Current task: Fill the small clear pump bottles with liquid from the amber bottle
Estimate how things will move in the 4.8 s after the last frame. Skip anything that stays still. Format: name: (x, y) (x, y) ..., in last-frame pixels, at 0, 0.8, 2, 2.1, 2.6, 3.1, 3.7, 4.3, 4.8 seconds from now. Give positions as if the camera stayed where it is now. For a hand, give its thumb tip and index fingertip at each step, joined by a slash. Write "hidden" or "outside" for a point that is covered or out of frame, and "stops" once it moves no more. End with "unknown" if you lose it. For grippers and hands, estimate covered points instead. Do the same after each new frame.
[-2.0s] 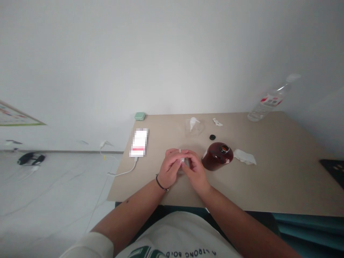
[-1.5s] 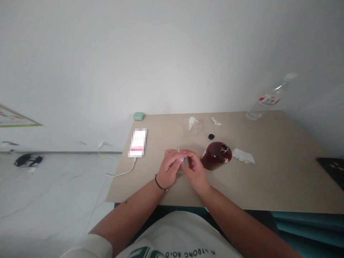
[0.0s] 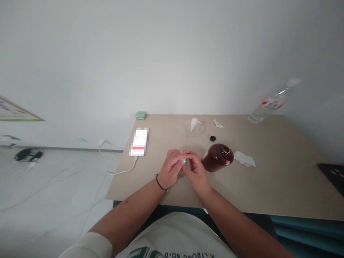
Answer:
left hand: (182, 161)/(191, 157) (182, 161)/(191, 156) (182, 161)/(191, 156) (182, 161)/(191, 157) (183, 161)/(191, 157) (183, 161)/(190, 157) (184, 163)/(190, 157) (183, 162)/(177, 144) (184, 164)/(177, 146)

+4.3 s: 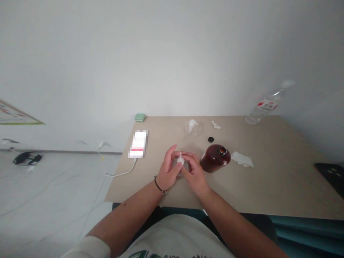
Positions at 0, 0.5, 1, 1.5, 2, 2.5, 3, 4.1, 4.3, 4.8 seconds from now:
small clear square pump bottle: (181, 166) (180, 166) (182, 172) (181, 171) (180, 170) (179, 169) (175, 168) (173, 169) (172, 168) (173, 176)
folded white tissue: (242, 160) (242, 160) (242, 160) (240, 159) (233, 178) (186, 172) (183, 166) (180, 164) (180, 162) (182, 162)
left hand: (180, 163)/(175, 146) (182, 165)/(175, 148) (181, 180)/(172, 148) (184, 192)/(177, 157) (180, 183)/(176, 155) (181, 181)/(176, 157) (172, 176)/(168, 153) (181, 181)/(170, 160) (178, 177)/(170, 160) (177, 189)/(170, 164)
right hand: (179, 165)/(178, 158) (178, 166)/(181, 163) (191, 181)/(194, 164) (239, 162)/(240, 153) (234, 179)/(227, 171) (185, 184)/(183, 169) (178, 182)/(179, 162) (174, 187)/(176, 162) (174, 185)/(175, 162) (190, 184)/(182, 162)

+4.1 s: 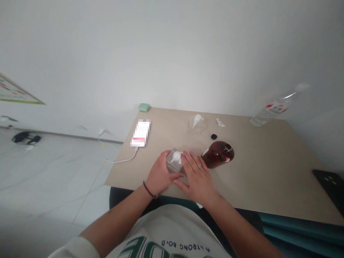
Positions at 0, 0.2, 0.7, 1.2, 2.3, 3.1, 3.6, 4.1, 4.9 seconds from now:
small clear square pump bottle: (175, 161) (174, 161) (176, 168) (186, 178) (185, 171) (183, 175) (188, 184) (183, 170) (185, 172)
folded white tissue: (183, 158) (182, 155) (186, 155) (192, 158) (199, 164) (193, 158) (198, 165) (195, 161) (197, 183)
left hand: (182, 174)/(172, 152) (179, 170)/(173, 152) (179, 180)/(173, 156) (187, 197)/(183, 162) (189, 187)/(176, 157) (192, 192)/(174, 158) (191, 211)/(185, 155) (192, 189)/(175, 157) (193, 186)/(176, 156)
right hand: (174, 179)/(179, 155) (175, 177)/(178, 155) (192, 177)/(186, 155) (207, 178)/(192, 157) (209, 197)/(196, 163) (201, 191)/(195, 164) (227, 183)/(191, 161) (208, 188)/(193, 159) (221, 170)/(191, 167)

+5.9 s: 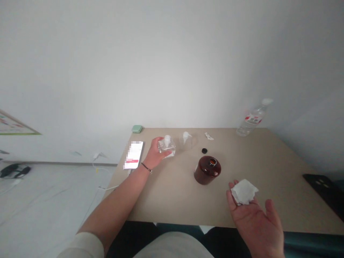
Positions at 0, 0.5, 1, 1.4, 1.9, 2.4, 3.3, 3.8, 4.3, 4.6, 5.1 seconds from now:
small clear square pump bottle: (167, 147) (171, 141) (170, 138) stops
white pump head with tube: (186, 135) (186, 135) (186, 135) (186, 135) (186, 135) (186, 135) (186, 135) (186, 135) (186, 135) (186, 135) (184, 143)
large amber bottle: (207, 170) (207, 170) (207, 170) (207, 170) (207, 170) (207, 170) (207, 170) (207, 161) (207, 157) stops
folded white tissue: (244, 192) (248, 176) (246, 176) (246, 175) (236, 154) (240, 164) stops
left hand: (170, 151)/(162, 139) (172, 146)/(169, 133) (170, 142)/(164, 128) (171, 142)/(161, 127) (179, 165)/(182, 164) (185, 173)/(189, 173) (181, 165)/(184, 165) (181, 163)/(184, 163) (184, 160)/(178, 144) (190, 147)/(184, 130) (185, 136)/(190, 134)
right hand: (267, 195)/(245, 183) (269, 180)/(253, 170) (265, 178)/(250, 169) (264, 178)/(251, 170) (252, 150)/(238, 149) (249, 160)/(252, 156) (211, 182)/(223, 162) (199, 167)/(219, 148) (202, 165)/(220, 146) (213, 163)/(221, 145) (212, 161)/(219, 145)

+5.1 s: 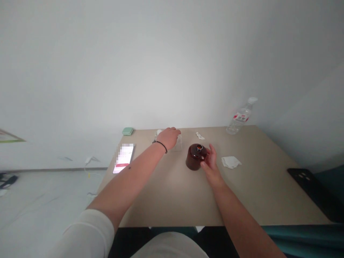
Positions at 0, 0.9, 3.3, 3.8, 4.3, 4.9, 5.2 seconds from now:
small clear square pump bottle: (177, 143) (167, 165) (166, 171) stops
white pump head with tube: (173, 144) (167, 163) (162, 167) (162, 165) stops
large amber bottle: (196, 157) (195, 156) (174, 155) stops
left hand: (175, 137)/(180, 134) (164, 165)/(171, 151) (169, 181)/(168, 162) stops
right hand: (201, 161)/(209, 144) (203, 160)/(208, 144) (159, 172)/(159, 162) (159, 168)/(162, 159) (160, 167)/(163, 160) (162, 169)/(162, 162) (163, 166)/(164, 162)

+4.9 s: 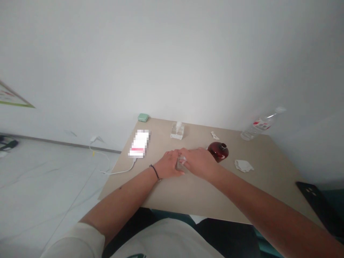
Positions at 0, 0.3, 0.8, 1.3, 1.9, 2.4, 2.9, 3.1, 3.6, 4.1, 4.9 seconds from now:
white pump head with tube: (183, 158) (186, 157) (188, 156) (190, 154) (206, 151) (259, 175) (239, 152) (230, 143) (221, 143) stops
right hand: (182, 161)/(181, 155) (186, 158)/(185, 155) (185, 157)/(185, 154) (186, 155)/(189, 154) (202, 153)/(199, 150) (263, 179)/(259, 173) (237, 155)/(241, 155) (230, 147)/(232, 147) (224, 146)/(225, 148) (224, 148)/(227, 145) (241, 169)/(243, 163)

